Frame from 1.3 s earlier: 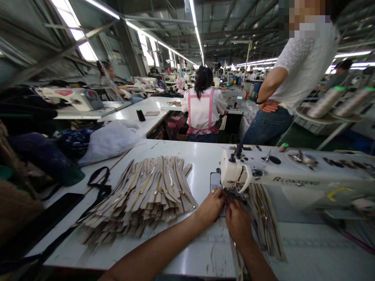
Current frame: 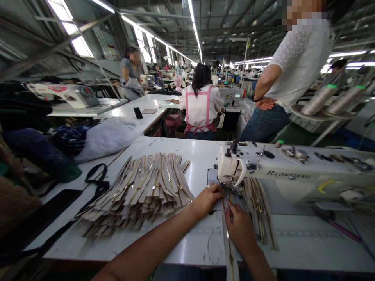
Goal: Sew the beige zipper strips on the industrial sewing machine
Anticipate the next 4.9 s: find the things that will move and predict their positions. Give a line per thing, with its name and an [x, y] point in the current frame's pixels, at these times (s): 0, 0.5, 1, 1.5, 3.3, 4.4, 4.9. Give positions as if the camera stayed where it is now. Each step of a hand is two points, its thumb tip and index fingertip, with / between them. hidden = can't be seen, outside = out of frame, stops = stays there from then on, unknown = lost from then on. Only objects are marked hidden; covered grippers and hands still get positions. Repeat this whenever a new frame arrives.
beige zipper strip with gold slider: [229, 240] [228, 239] [228, 231] [222, 210] [141, 171] hidden hidden
left hand: [223, 198]/[229, 196] [222, 198]/[229, 197] [220, 201]/[226, 200] [218, 199]/[223, 199] [136, 163]/[143, 163] unknown
right hand: [229, 209]/[225, 201] [229, 217]/[224, 207] [228, 213]/[221, 206] [225, 199]/[221, 194] unknown

